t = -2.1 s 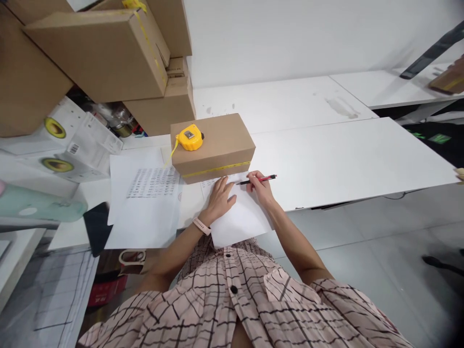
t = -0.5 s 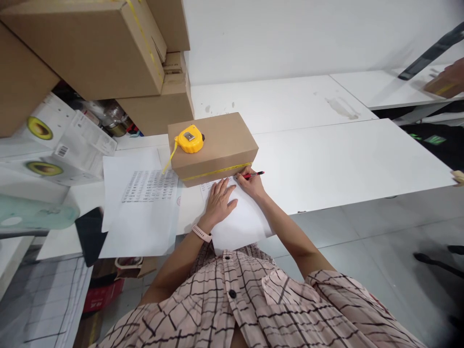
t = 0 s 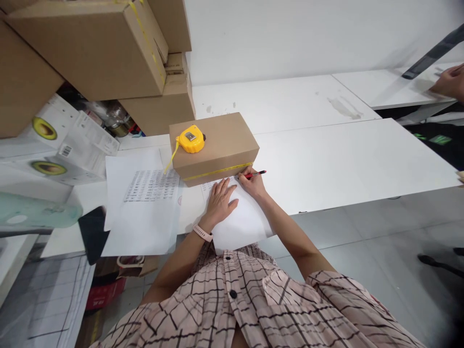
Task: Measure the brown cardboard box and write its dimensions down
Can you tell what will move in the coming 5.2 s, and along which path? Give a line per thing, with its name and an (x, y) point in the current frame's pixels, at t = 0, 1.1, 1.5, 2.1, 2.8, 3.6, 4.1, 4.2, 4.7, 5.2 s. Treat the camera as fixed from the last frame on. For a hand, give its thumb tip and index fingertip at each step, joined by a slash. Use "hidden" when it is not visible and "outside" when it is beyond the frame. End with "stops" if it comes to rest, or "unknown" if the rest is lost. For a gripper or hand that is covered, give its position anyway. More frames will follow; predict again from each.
yellow tape measure: (191, 139) (191, 139) (191, 139) (191, 139) (192, 138) (205, 156) (138, 151) (141, 150) (156, 147) (178, 185)
red and black pen: (252, 175) (252, 174) (253, 174) (254, 174) (235, 201) stops
right hand: (238, 175)/(245, 179) (240, 174)/(246, 178) (240, 174)/(246, 178) (242, 173)/(248, 177) (254, 192)/(245, 185) (251, 140)/(247, 142) (244, 124)/(249, 127) (240, 126)/(246, 131) (240, 126)/(244, 135) (238, 111)/(242, 120)

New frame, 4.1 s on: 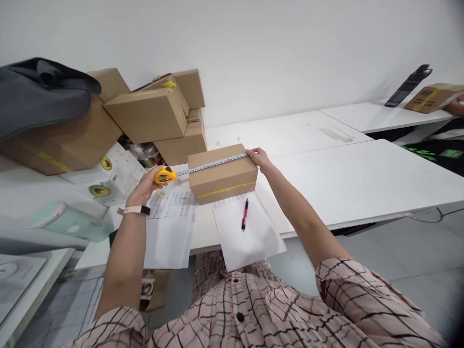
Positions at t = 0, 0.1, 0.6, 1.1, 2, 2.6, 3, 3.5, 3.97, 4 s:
brown cardboard box with yellow tape: (222, 174) (222, 174) (222, 174) (222, 174) (222, 174) (222, 174) (221, 169) (218, 160) stops
yellow tape measure: (165, 176) (167, 175) (178, 172) (194, 200) (232, 194) (197, 205) (187, 186) (197, 179) (231, 199) (230, 199)
left hand: (165, 168)/(167, 171) (167, 166)/(170, 170) (176, 164)/(180, 168) (199, 199)/(203, 191) (228, 181)/(234, 186) (206, 206)/(194, 197) (194, 185)/(187, 178) (207, 177)/(199, 170) (235, 194)/(231, 190) (235, 194)/(231, 190)
right hand: (246, 152)/(251, 154) (243, 153)/(248, 157) (243, 153)/(247, 160) (240, 142)/(244, 148) (220, 148)/(217, 152) (261, 144)/(255, 150) (243, 148)/(245, 144) (232, 132)/(230, 140) (232, 134)/(223, 132) (231, 135)/(223, 132)

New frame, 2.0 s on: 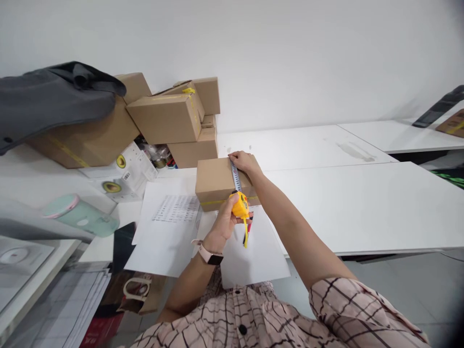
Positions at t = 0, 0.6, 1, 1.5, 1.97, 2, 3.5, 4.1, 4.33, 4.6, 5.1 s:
brown cardboard box with yellow tape: (226, 183) (226, 183) (232, 180) (228, 169) (229, 167) (228, 167) (229, 180) stops
yellow tape measure: (240, 206) (203, 213) (195, 193) (206, 187) (238, 210) (238, 210) (230, 264) (228, 236) (208, 178) (215, 168) (213, 168)
red and black pen: (249, 227) (249, 227) (249, 227) (249, 227) (249, 227) (249, 227) (249, 227) (248, 228) (247, 229) (252, 230) (264, 229)
left hand: (239, 194)/(243, 199) (212, 216)/(200, 204) (203, 193)/(196, 185) (217, 187)/(209, 178) (244, 207)/(240, 201) (244, 208)/(240, 202) (236, 278)/(231, 246) (234, 246)/(222, 217) (218, 188)/(208, 167) (221, 174)/(219, 161) (242, 216)/(245, 210)
right hand: (232, 157)/(228, 160) (275, 157)/(268, 162) (256, 159)/(258, 155) (245, 142)/(242, 149) (246, 144)/(237, 141) (245, 145)/(236, 141) (260, 178)/(249, 176) (246, 218)/(247, 219) (241, 223)/(250, 218) (255, 224)/(250, 219) (265, 221)/(267, 222)

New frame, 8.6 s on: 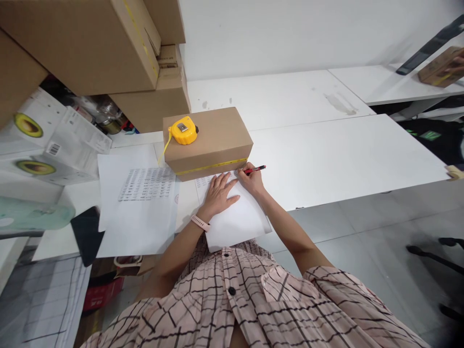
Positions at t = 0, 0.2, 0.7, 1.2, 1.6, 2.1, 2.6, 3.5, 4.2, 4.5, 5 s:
yellow tape measure: (184, 130) (184, 130) (184, 130) (184, 130) (184, 130) (183, 129) (213, 152) (134, 140) (148, 138) (160, 165) (214, 172)
red and black pen: (252, 170) (253, 169) (253, 169) (253, 169) (255, 187) (243, 201) (243, 210) stops
right hand: (240, 171)/(245, 174) (240, 169)/(246, 174) (240, 170)/(246, 174) (240, 170)/(246, 174) (245, 178)/(243, 178) (248, 192)/(237, 184) (259, 176)/(250, 174) (250, 109)/(257, 110) (234, 121)/(239, 129) (241, 105)/(243, 117) (202, 101)/(205, 109)

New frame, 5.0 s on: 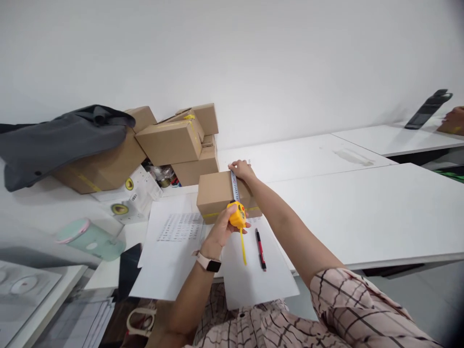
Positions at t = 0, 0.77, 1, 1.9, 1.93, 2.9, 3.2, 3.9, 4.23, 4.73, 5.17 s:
yellow tape measure: (236, 215) (235, 222) (203, 227) (206, 207) (212, 209) (238, 236) (239, 237) (240, 266) (239, 281) (241, 285) (242, 284)
left hand: (236, 205)/(241, 206) (239, 218)/(239, 214) (213, 229)/(202, 216) (217, 208)/(207, 195) (222, 212)/(213, 198) (242, 232)/(241, 225) (243, 233)/(242, 225) (251, 281)/(242, 249) (247, 298)/(241, 264) (247, 304)/(240, 264) (248, 302)/(240, 264)
right hand: (229, 165)/(231, 169) (235, 157)/(235, 165) (266, 166)/(261, 174) (247, 163)/(243, 166) (247, 163)/(242, 166) (243, 167)/(232, 164) (243, 168)/(232, 165) (236, 170)/(241, 167) (239, 184)/(244, 174) (248, 205)/(249, 195) (251, 200)/(249, 194)

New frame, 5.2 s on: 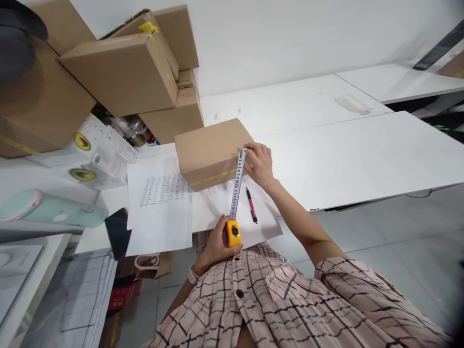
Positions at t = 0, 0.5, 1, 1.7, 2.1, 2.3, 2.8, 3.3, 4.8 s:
yellow tape measure: (233, 233) (234, 232) (196, 170) (202, 147) stops
red and black pen: (252, 205) (252, 205) (252, 206) (284, 180) (264, 176) (265, 172) stops
left hand: (240, 247)/(232, 219) (242, 244)/(226, 209) (217, 183)/(185, 151) (246, 194)/(248, 186) (258, 206)/(253, 189) stops
right hand: (244, 157)/(240, 150) (242, 177)/(237, 175) (247, 195)/(253, 191) (269, 181)/(265, 176) (250, 176)/(254, 176) (251, 174)/(256, 177) stops

